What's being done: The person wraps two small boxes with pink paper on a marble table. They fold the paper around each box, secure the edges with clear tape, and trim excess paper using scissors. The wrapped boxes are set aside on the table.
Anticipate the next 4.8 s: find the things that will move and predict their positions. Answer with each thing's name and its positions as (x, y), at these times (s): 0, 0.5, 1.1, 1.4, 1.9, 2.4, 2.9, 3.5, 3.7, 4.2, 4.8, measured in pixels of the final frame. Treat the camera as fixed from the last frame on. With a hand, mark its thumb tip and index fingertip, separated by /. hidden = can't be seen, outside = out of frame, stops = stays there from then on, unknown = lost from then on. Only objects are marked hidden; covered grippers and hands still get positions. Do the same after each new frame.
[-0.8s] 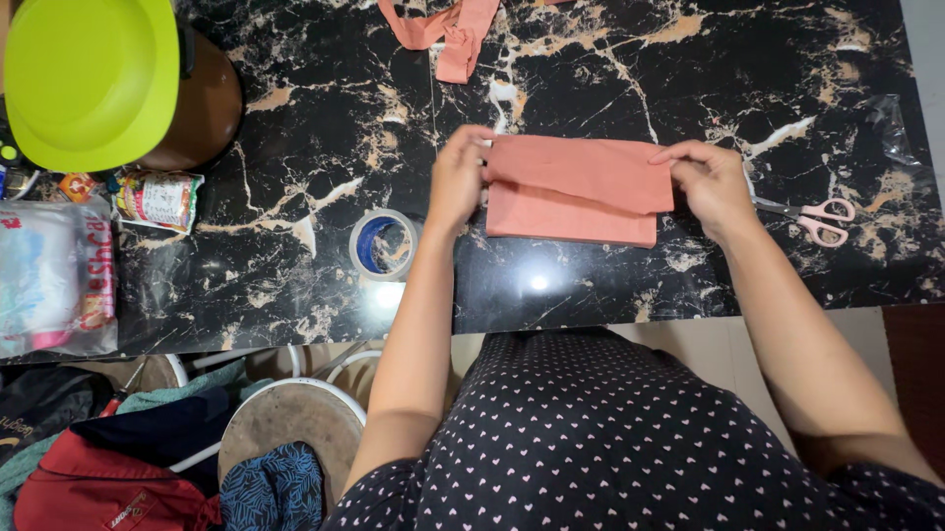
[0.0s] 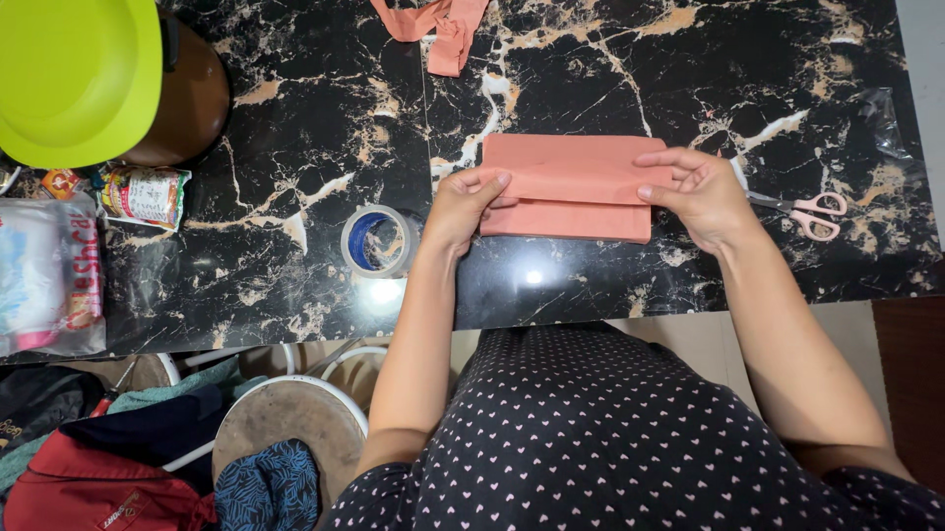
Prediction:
left hand: (505, 176)/(510, 170) (507, 193)/(501, 164) (497, 205)/(497, 198) (509, 206)/(513, 192) (549, 212)/(547, 166) (563, 181)/(576, 160) (562, 152)/(575, 135) (553, 130)/(563, 118) (555, 139)/(565, 123) (553, 188)/(556, 182) (549, 241)/(553, 229)
right hand: (644, 190)/(642, 162) (643, 189)/(642, 160) (645, 205)/(647, 203) (646, 202)/(644, 197) (650, 177)/(666, 153) (653, 156)/(652, 138) (646, 158)/(645, 128) (673, 115)/(664, 109) (655, 142)/(655, 119) (645, 148)/(652, 140) (637, 151)/(650, 147)

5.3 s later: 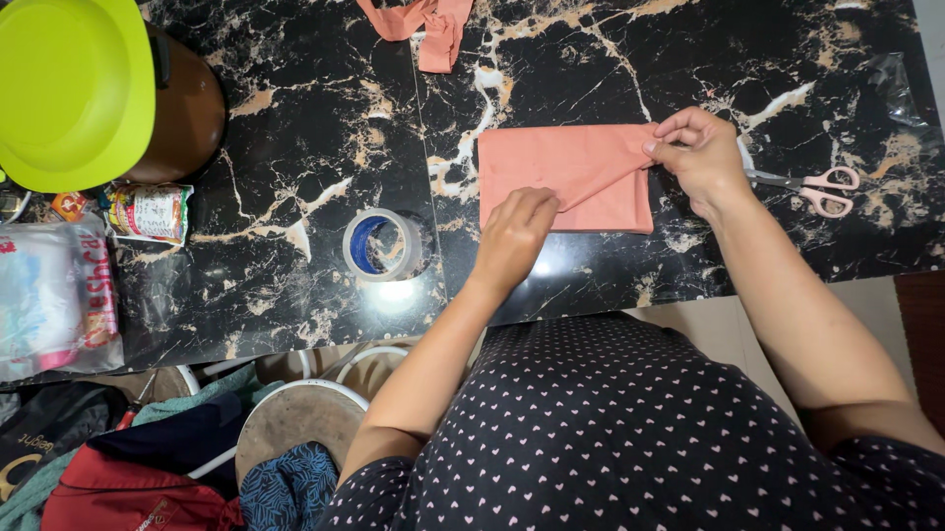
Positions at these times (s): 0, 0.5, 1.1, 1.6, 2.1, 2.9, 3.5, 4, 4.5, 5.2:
left hand: (551, 219)/(555, 202) (547, 220)/(555, 200) (518, 186)/(513, 173) (527, 135)/(530, 91) (552, 150)/(554, 123) (561, 196)/(567, 181) (495, 142)/(501, 127) (546, 215)/(551, 188) (545, 217)/(556, 201) (547, 215)/(561, 201)
right hand: (647, 146)/(657, 134) (620, 182)/(625, 164) (586, 175)/(589, 172) (593, 111)/(593, 101) (590, 152)/(598, 145) (593, 181)/(587, 166) (587, 163)/(581, 148) (581, 207)/(567, 195) (626, 175)/(617, 163) (582, 208)/(579, 193)

